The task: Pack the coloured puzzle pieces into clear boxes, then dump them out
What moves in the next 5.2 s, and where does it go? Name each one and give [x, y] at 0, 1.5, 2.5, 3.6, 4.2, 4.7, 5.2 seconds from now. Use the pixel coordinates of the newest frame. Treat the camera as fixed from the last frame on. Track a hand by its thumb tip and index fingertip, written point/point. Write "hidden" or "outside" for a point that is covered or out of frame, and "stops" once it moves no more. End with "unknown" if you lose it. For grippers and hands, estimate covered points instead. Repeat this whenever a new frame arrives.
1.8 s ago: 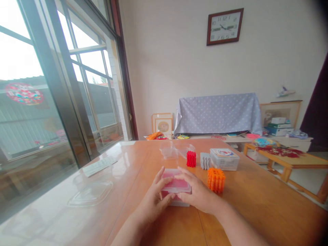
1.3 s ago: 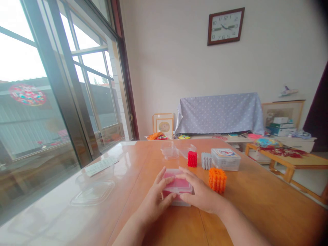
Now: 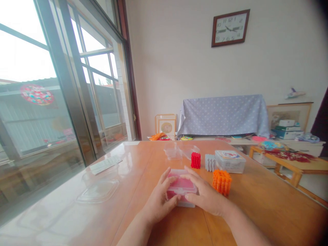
clear lidded box of pink pieces: [181, 187] [180, 187] [186, 166] [232, 144] [232, 145] stops
left hand: [180, 197]/[180, 181] [159, 179]/[169, 188] [166, 165]/[176, 165] [221, 135]/[225, 142] [221, 138]/[224, 144] [207, 143]/[211, 148] [179, 157]/[182, 163]

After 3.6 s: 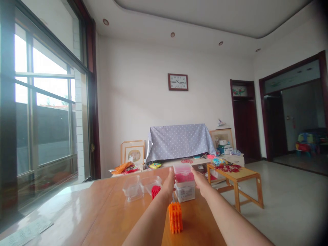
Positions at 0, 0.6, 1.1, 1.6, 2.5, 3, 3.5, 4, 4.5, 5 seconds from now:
open clear plastic box: [133, 192] [133, 192] [133, 192] [133, 192] [133, 196] [125, 216] [123, 232] [127, 235] [140, 217] [126, 237]
small clear plastic lid: hidden hidden hidden [135, 188] [136, 189] [125, 206] [119, 217] [117, 221] [123, 220] [95, 235]
left hand: [171, 169]/[177, 173] [172, 171]/[178, 174] [161, 178]/[167, 181] [134, 202]/[140, 207] [138, 203]/[135, 206] [128, 235]/[125, 236] [105, 226]/[106, 223] [110, 232]/[115, 228] outside outside/[86, 243]
right hand: [191, 168]/[191, 170] [193, 172]/[192, 175] [198, 174]/[199, 174] [154, 199]/[153, 197] [136, 222]/[133, 215] [137, 218]/[136, 213] [136, 219]/[136, 211] unknown

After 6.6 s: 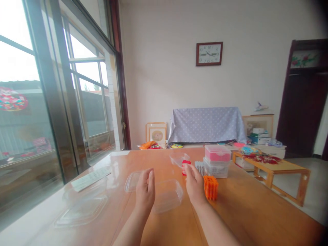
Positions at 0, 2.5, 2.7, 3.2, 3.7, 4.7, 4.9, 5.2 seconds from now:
stack of orange puzzle pieces: [210, 188] [185, 201] [170, 208] [141, 205] [144, 199] stops
right hand: [187, 166]/[183, 166] [191, 192]/[186, 192] [176, 198]/[171, 197] [145, 194]/[144, 194] [148, 189]/[149, 187] [145, 195]/[150, 190] [143, 195]/[148, 190] [145, 193]/[149, 187]

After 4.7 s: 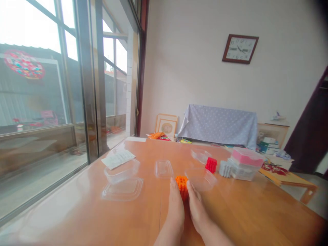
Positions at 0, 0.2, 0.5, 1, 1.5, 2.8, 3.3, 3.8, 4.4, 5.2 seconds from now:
open clear plastic box: [201, 179] [201, 179] [201, 179] [201, 179] [201, 179] [215, 195] [211, 195] [216, 196] stops
orange lattice puzzle piece: hidden hidden hidden hidden hidden hidden hidden hidden [192, 183] [219, 191]
right hand: [190, 184]/[187, 180] [191, 184]/[187, 179] [192, 182]/[188, 177] [197, 182]/[188, 177] [214, 188]/[202, 180] [224, 176]/[218, 172] [213, 176]/[207, 177] [216, 172]/[208, 175] [216, 172]/[208, 175] [218, 170]/[208, 174]

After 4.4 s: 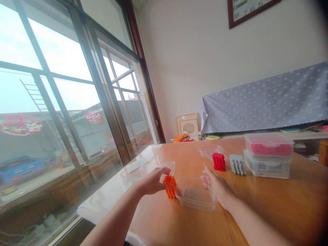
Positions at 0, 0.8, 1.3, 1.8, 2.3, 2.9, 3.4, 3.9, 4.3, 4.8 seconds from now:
orange lattice puzzle piece: [169, 180] [203, 189] [207, 202] [207, 197] [207, 197] [207, 197] hidden hidden hidden hidden
orange lattice puzzle piece: hidden hidden hidden hidden [170, 181] [189, 182] [206, 196] stops
left hand: [164, 186]/[171, 173] [206, 200]/[203, 187] [204, 197]/[210, 204] [184, 177]/[188, 173] [164, 187]/[170, 175] [186, 189]/[189, 177] [202, 196]/[204, 189] [202, 198]/[207, 204] [205, 197]/[205, 202] [174, 176]/[176, 169]

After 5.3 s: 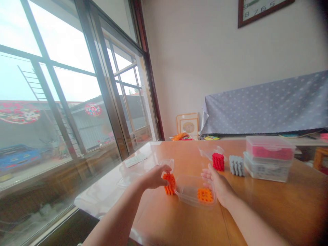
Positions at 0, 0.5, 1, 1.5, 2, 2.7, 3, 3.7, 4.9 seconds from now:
orange lattice puzzle piece: [169, 178] [185, 177] [206, 192] [206, 194] [206, 194] [206, 194] hidden hidden hidden
orange lattice puzzle piece: hidden hidden hidden hidden [169, 180] [198, 186] [205, 191] [206, 193] hidden
orange lattice puzzle piece: hidden hidden hidden hidden hidden hidden hidden [170, 180] [206, 190]
left hand: [165, 184]/[171, 172] [185, 185]/[188, 174] [204, 194]/[208, 187] [199, 188]/[204, 185] [165, 185]/[170, 172] [199, 194]/[200, 183] [205, 197]/[205, 185] [168, 184]/[171, 172] [202, 190]/[203, 182]

